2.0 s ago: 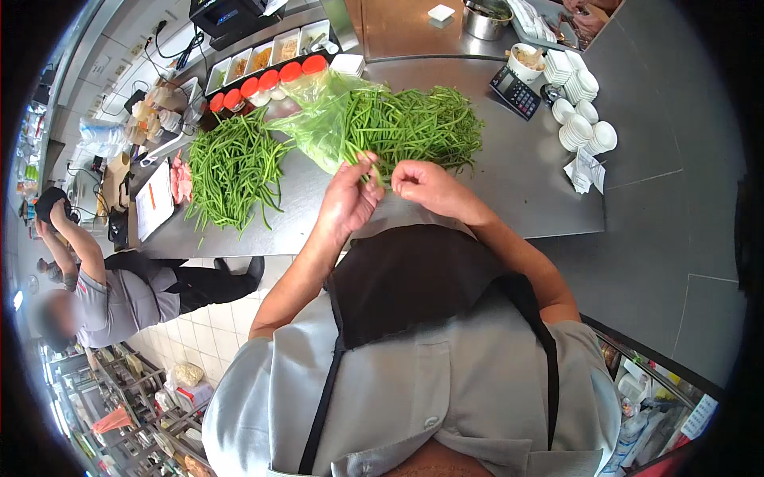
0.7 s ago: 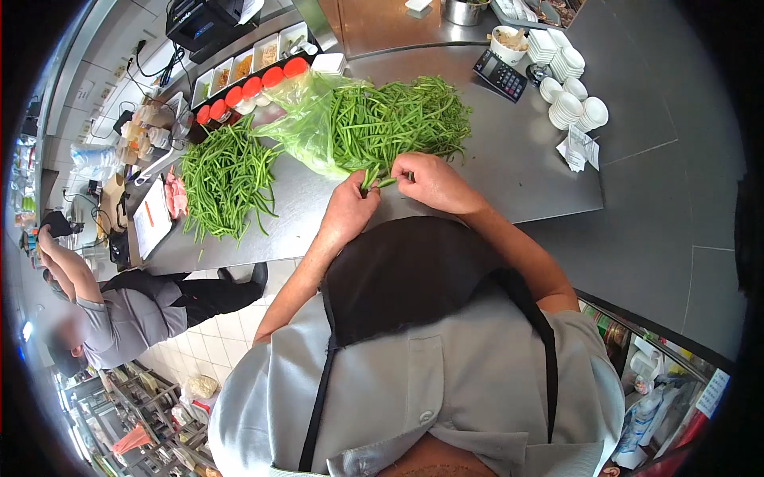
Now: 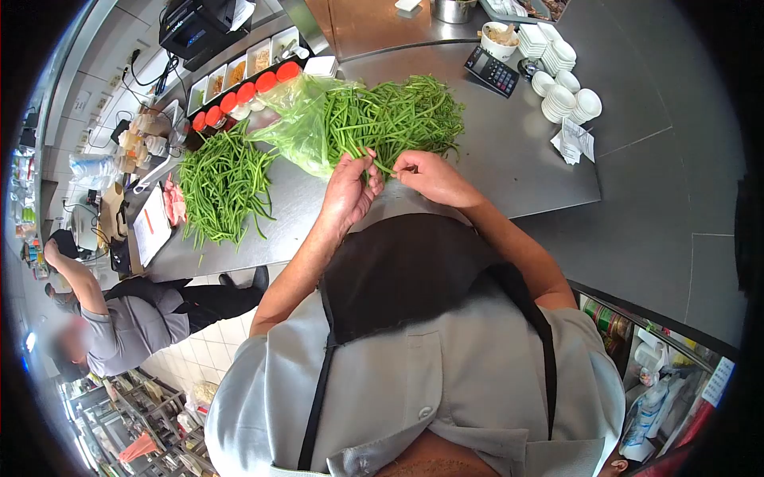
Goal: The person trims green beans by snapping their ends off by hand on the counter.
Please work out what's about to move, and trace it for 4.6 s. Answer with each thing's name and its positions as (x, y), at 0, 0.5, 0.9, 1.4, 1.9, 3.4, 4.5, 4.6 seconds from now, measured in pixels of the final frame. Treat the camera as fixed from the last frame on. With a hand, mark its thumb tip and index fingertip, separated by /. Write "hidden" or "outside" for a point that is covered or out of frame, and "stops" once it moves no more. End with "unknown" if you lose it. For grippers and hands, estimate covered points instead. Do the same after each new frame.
handful of green beans: (372, 167) (371, 173) (387, 164) (400, 174) (404, 171) (373, 185) (389, 153) (388, 153)
left hand: (369, 158)/(371, 153) (366, 160)/(372, 157) (399, 172)/(404, 176) (401, 183)/(394, 179) (413, 175)/(416, 181) (372, 160)/(379, 163) (400, 160)/(397, 149) (399, 162)/(395, 150)
right hand: (400, 174)/(399, 175) (425, 166)/(423, 163) (419, 172)/(419, 169) (424, 175)/(422, 170) (427, 151)/(427, 146) (420, 150)/(427, 147) stops

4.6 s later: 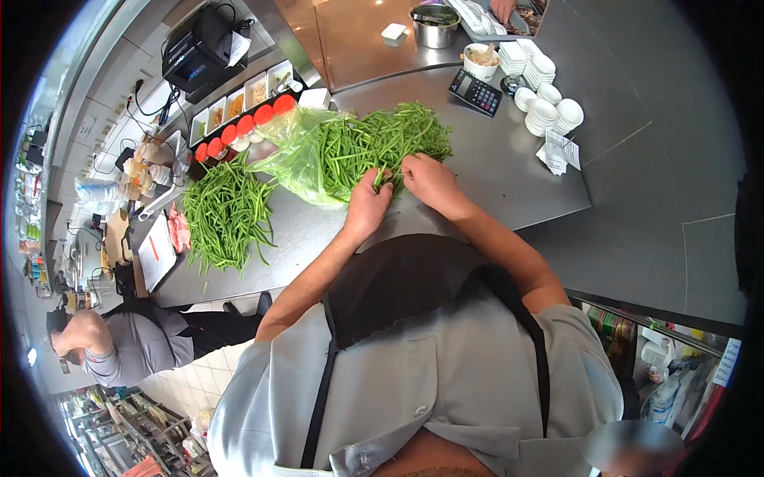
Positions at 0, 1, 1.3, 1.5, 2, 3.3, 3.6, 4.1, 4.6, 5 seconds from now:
handful of green beans: (380, 179) (368, 188) (369, 185) (368, 186) (365, 209) (373, 200) (371, 198) (382, 202) (383, 192) (381, 188)
left hand: (390, 187)/(386, 176) (369, 172)/(372, 173) (376, 176)/(377, 176) (376, 177)/(377, 176) (357, 189)/(365, 189) (374, 177)/(381, 181) (363, 175)/(371, 178) (394, 187)/(399, 191) (393, 193)/(395, 196) (393, 189)/(398, 190)
right hand: (407, 177)/(411, 172) (417, 180)/(416, 183) (417, 181)/(415, 179) (416, 188)/(413, 187) (395, 221)/(399, 223) (413, 181)/(410, 187) (404, 202)/(403, 205) (399, 202)/(404, 202) (421, 180)/(425, 174) (420, 163)/(419, 168)

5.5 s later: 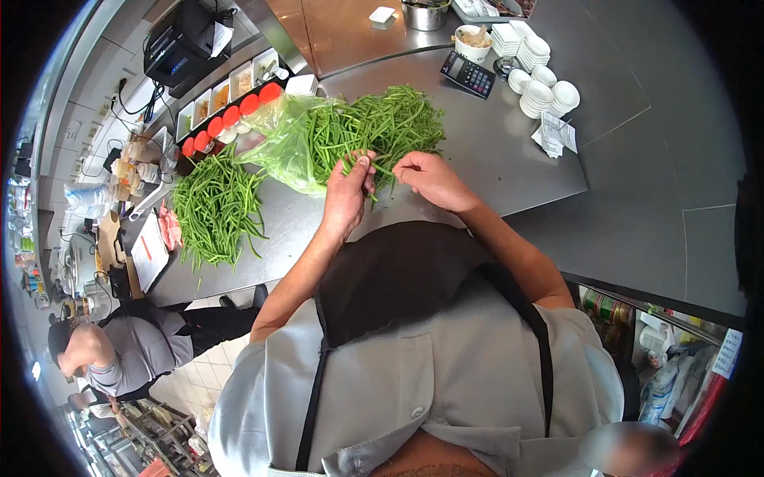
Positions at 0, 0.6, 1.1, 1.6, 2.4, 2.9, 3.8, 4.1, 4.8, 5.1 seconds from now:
handful of green beans: (364, 173) (359, 187) (355, 183) (351, 178) (302, 184) hidden hidden hidden hidden hidden
left hand: (364, 158)/(372, 156) (348, 165)/(356, 162) (358, 168)/(367, 168) (354, 168)/(364, 166) (305, 171)/(313, 165) (346, 161)/(330, 140) (356, 148)/(348, 145) (373, 155)/(366, 159) (384, 159)/(383, 162) (395, 166)/(388, 163)
right hand: (399, 173)/(396, 175) (393, 184)/(391, 185) (400, 165)/(398, 163) (395, 175)/(391, 184) (399, 168)/(397, 175) (404, 193)/(404, 194) (418, 191)/(418, 190) (418, 183)/(416, 180) (410, 141)/(403, 135) (410, 155)/(408, 153)

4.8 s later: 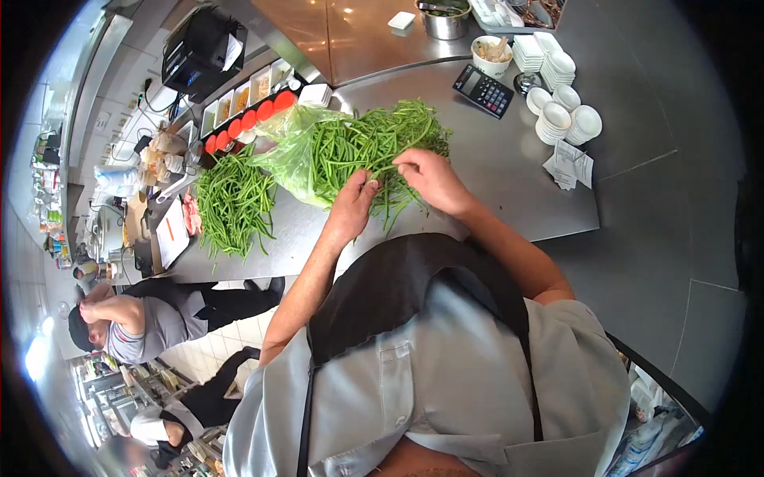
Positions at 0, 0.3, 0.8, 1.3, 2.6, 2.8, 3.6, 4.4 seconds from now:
green bean: (383, 171) (388, 183) (389, 191) (372, 178) (368, 191) (368, 193) hidden hidden
left hand: (374, 183)/(375, 185) (386, 190)/(382, 185) (388, 194)/(386, 184) (362, 172)/(360, 171) (351, 184)/(357, 183) (352, 187)/(357, 184) (331, 183)/(328, 178) (379, 207)/(375, 201)
right hand: (400, 167)/(395, 160) (401, 181)/(401, 178) (404, 192)/(407, 189) (403, 183)/(402, 182) (408, 181)/(405, 180) (406, 182)/(403, 181) (404, 191)/(403, 188) (406, 206)/(412, 203)

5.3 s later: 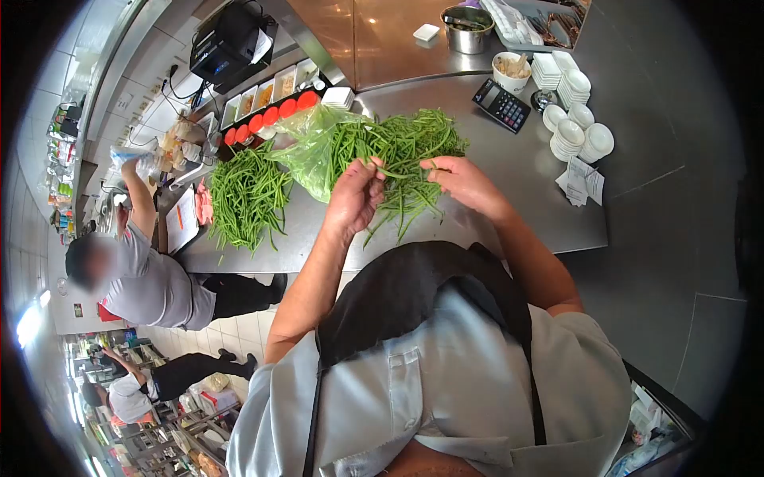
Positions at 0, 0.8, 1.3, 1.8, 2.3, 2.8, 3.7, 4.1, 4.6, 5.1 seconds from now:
handful of green beans: (388, 173) (386, 186) (378, 200) (411, 195) (409, 196) (384, 195) (373, 214) (378, 208) (386, 204) (384, 203)
left hand: (373, 166)/(378, 165) (372, 180)/(378, 176) (368, 183)/(375, 180) (416, 201)/(415, 193) (408, 200)/(408, 190) (382, 183)/(389, 182) (371, 199)/(378, 199) (389, 210)/(381, 211) (389, 210)/(380, 210) (388, 208)/(378, 205)
right hand: (428, 175)/(418, 165) (407, 203)/(405, 208) (455, 138)/(450, 134) (429, 196)/(429, 193) (429, 198)/(429, 200) (425, 186)/(425, 180) (415, 167)/(416, 167) (410, 196)/(409, 192) stops

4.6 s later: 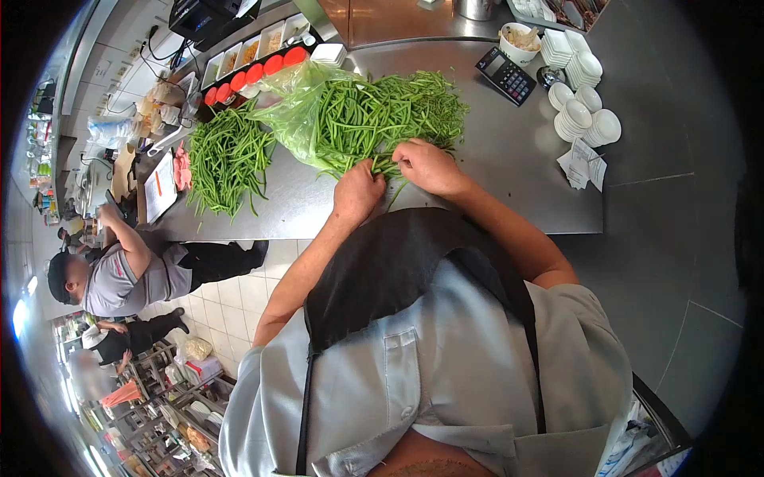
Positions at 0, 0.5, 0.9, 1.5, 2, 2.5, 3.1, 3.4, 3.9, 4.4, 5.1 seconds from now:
handful of green beans: (376, 169) (374, 167) (365, 170) (363, 176) (341, 171) (360, 185) (349, 183) (356, 181) (357, 177) (319, 187) (337, 159)
left hand: (379, 175)/(370, 175) (378, 173)/(368, 170) (366, 159)/(365, 163) (363, 160)/(364, 157) (352, 167)/(355, 167) (357, 184)/(358, 173) (349, 188)/(350, 175) (363, 173)/(372, 177) (358, 154)/(371, 157) (325, 163)/(337, 174) (345, 161)/(354, 166)
right hand: (403, 164)/(402, 160) (403, 165)/(406, 162) (392, 160)/(392, 161) (397, 156)/(395, 161) (397, 163)/(396, 160) (386, 185)/(386, 181) (368, 197)/(374, 195) (381, 181)/(385, 184) (383, 179)/(384, 173) (385, 176)/(388, 177) (382, 158)/(384, 150)

